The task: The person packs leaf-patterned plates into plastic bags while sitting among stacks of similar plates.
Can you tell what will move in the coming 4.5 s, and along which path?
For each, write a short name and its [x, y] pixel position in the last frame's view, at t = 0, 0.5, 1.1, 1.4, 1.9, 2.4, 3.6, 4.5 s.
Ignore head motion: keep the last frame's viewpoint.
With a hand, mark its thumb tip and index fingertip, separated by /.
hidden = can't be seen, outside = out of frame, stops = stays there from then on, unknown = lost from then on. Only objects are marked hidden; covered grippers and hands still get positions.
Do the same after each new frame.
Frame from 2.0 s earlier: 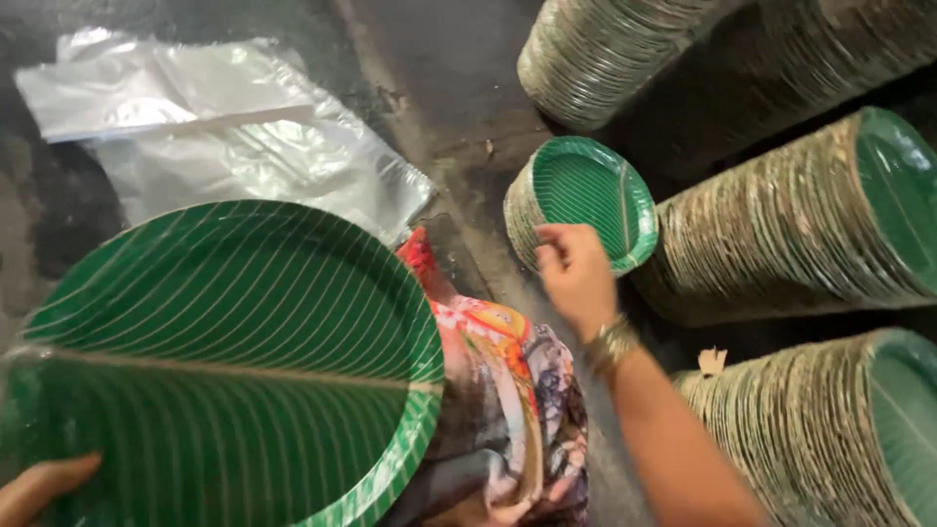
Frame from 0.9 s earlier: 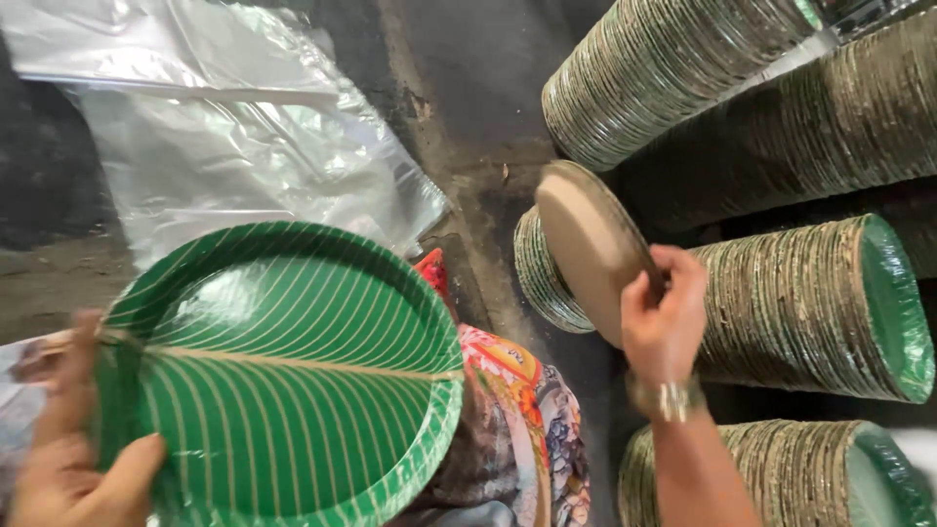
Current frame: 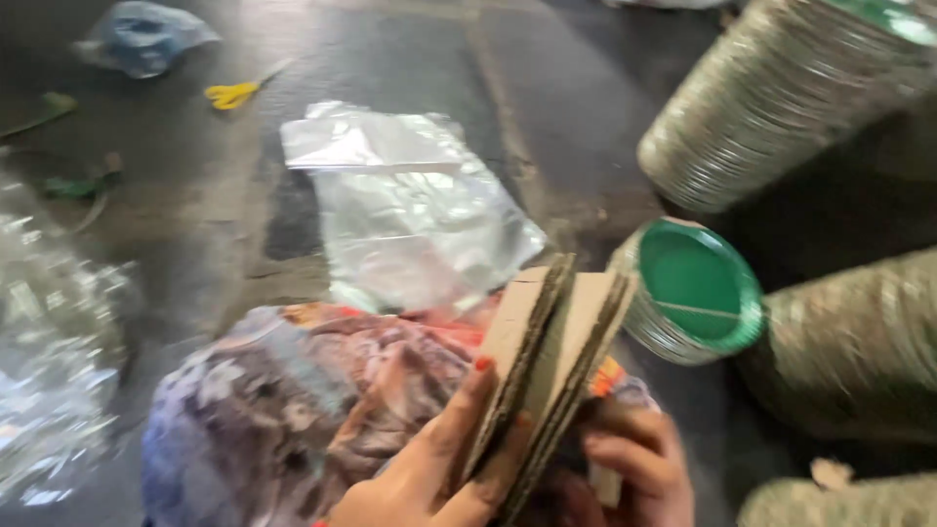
bunch of green leaf-patterned plates: [515, 373] [534, 388] [358, 420] [271, 480] [292, 267] stops
few green leaf-patterned plates: [583, 373] [594, 406] hidden hidden hidden hidden hidden hidden
clear plastic bag: hidden hidden hidden hidden [443, 261] [443, 249] [458, 243] [458, 226]
left hand: [482, 485]/[524, 437] [495, 468]/[510, 420] [225, 483]/[192, 406] outside [412, 206]/[414, 188] [462, 261]/[463, 216] [434, 213]/[437, 229] [451, 222]/[448, 226]
right hand: [569, 469]/[603, 441] [617, 423]/[663, 436] outside/[384, 518] [474, 453]/[461, 417] [458, 276]/[487, 248] [483, 257]/[493, 235] [492, 233]/[487, 208] [470, 246]/[484, 229]

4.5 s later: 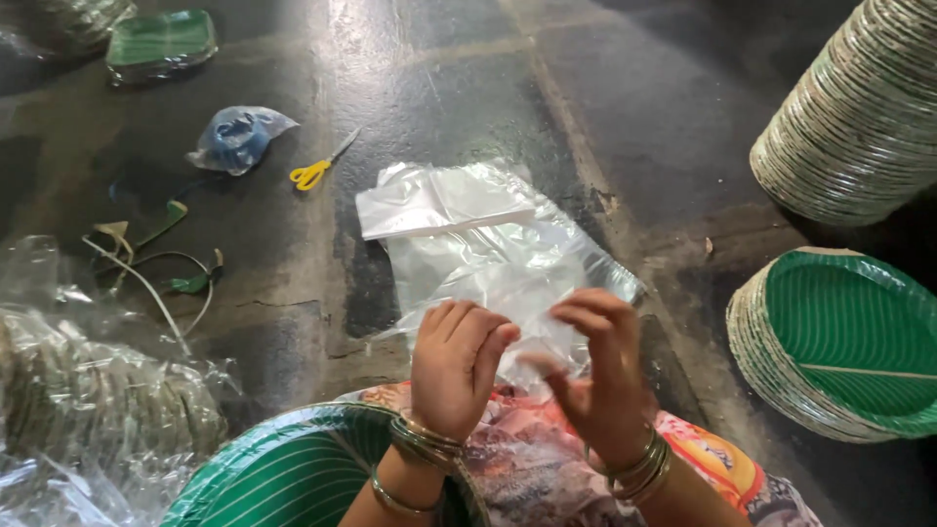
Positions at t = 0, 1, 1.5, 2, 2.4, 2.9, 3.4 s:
clear plastic bag: [520, 322] [557, 375] [549, 372] [525, 358] [576, 302] [487, 330] [272, 374]
left hand: [508, 327]/[506, 329] [537, 347]/[547, 349] [536, 354]/[518, 358] [546, 351]/[515, 295] [432, 309]/[433, 293] [344, 342]/[392, 314] [156, 524]/[190, 456]
right hand: [535, 346]/[550, 327] [576, 333]/[573, 354] [559, 353]/[567, 312] [571, 343]/[541, 316] [755, 282]/[740, 240] [623, 321]/[595, 268] [423, 374]/[372, 354]

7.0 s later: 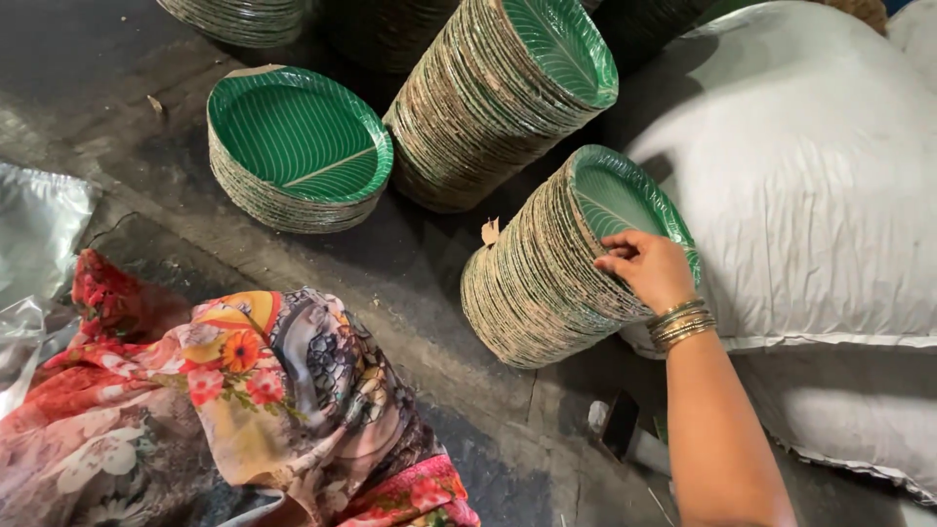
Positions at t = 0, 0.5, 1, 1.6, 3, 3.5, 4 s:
bunch of green leaf-patterned plates: [632, 212] [636, 210] [614, 191] outside hidden hidden outside
few green leaf-patterned plates: [300, 135] [300, 135] [300, 135] [300, 135] [321, 127] [316, 127] [263, 142]
right hand: [605, 258]/[607, 242] [615, 255]/[612, 244] [640, 230]/[667, 199] outside [328, 200]/[326, 175] [313, 182]/[308, 157] [342, 103]/[346, 49]

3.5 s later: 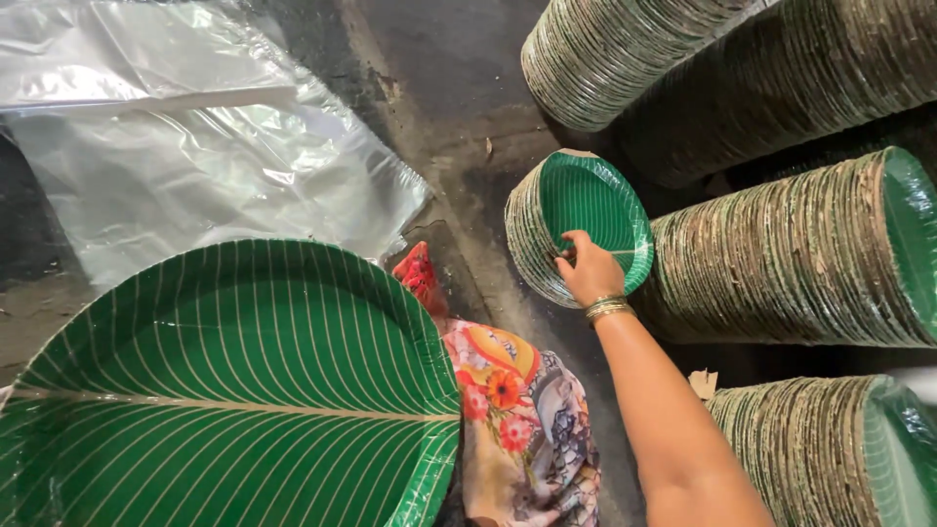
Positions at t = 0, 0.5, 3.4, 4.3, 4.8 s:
bunch of green leaf-patterned plates: hidden [249, 387] [404, 452] [387, 457] [413, 468]
few green leaf-patterned plates: [593, 222] [615, 257] hidden hidden hidden
few green leaf-patterned plates: [912, 242] [912, 242] [674, 435] [496, 463] [514, 465]
right hand: [559, 260]/[566, 238] [693, 255]/[735, 225] outside outside outside

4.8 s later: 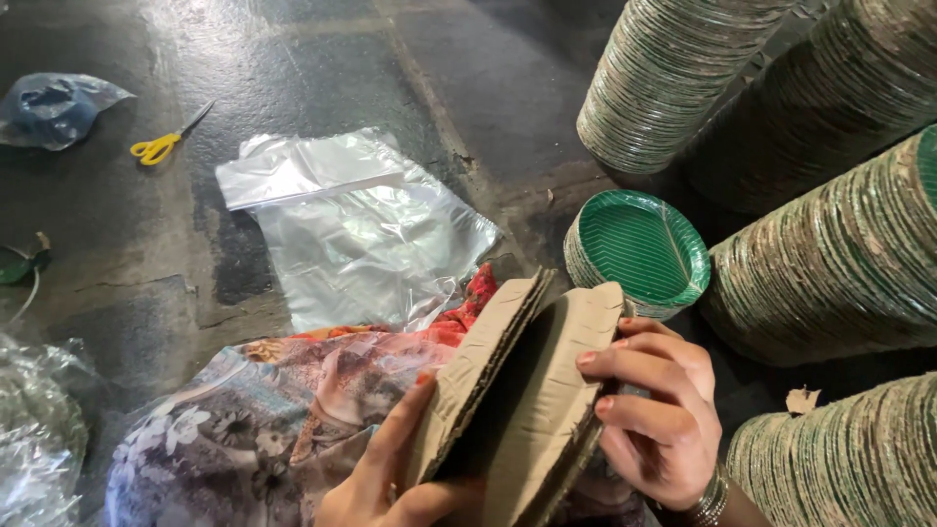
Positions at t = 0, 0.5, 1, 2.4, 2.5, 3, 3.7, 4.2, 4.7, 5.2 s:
bunch of green leaf-patterned plates: [476, 381] [514, 401] [230, 494] [193, 420] stops
clear plastic bag: hidden hidden [360, 294] [409, 245] [401, 238] [381, 239] [366, 284] [392, 236] [408, 244] [399, 259]
left hand: [451, 472]/[459, 468] [489, 495]/[487, 469] outside [399, 278]/[397, 282] [407, 286]/[384, 272] [329, 229]/[343, 209] [325, 228]/[338, 259] [324, 224]/[328, 217] [415, 270]/[406, 291] [418, 282]/[390, 281]
right hand: [590, 399]/[610, 395] [544, 420]/[531, 383] outside [466, 220]/[453, 224] [467, 225]/[454, 225] [438, 226]/[427, 221] [374, 288]/[379, 281] [385, 324]/[397, 316] [435, 258]/[436, 272] [414, 269]/[413, 239]

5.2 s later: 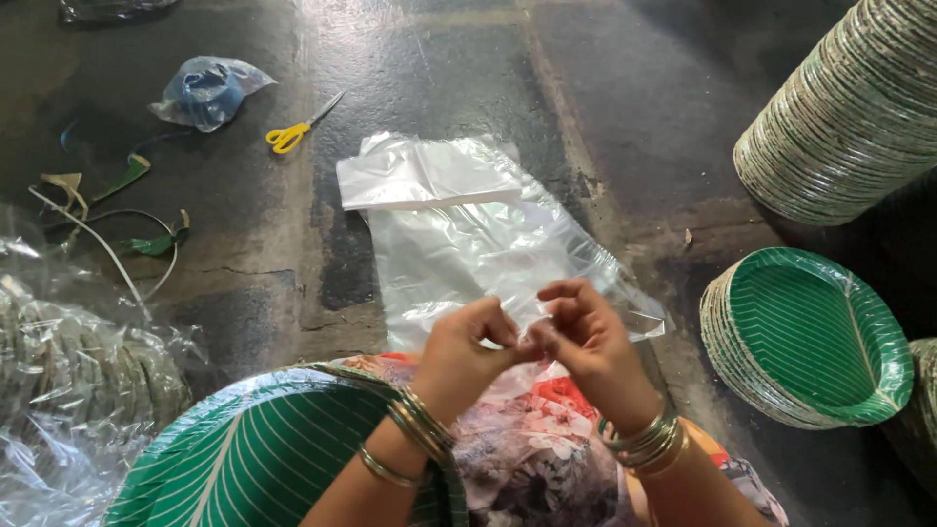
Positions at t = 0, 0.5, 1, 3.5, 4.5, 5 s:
bunch of green leaf-patterned plates: [271, 457] [271, 457] [271, 457] outside hidden hidden
clear plastic bag: [527, 337] [545, 325] [454, 311] hidden hidden hidden
left hand: [534, 345]/[502, 339] [522, 307]/[511, 276] [277, 289]/[281, 273] unknown
right hand: [536, 338]/[539, 298] [583, 320]/[558, 312] [602, 311]/[589, 259] unknown

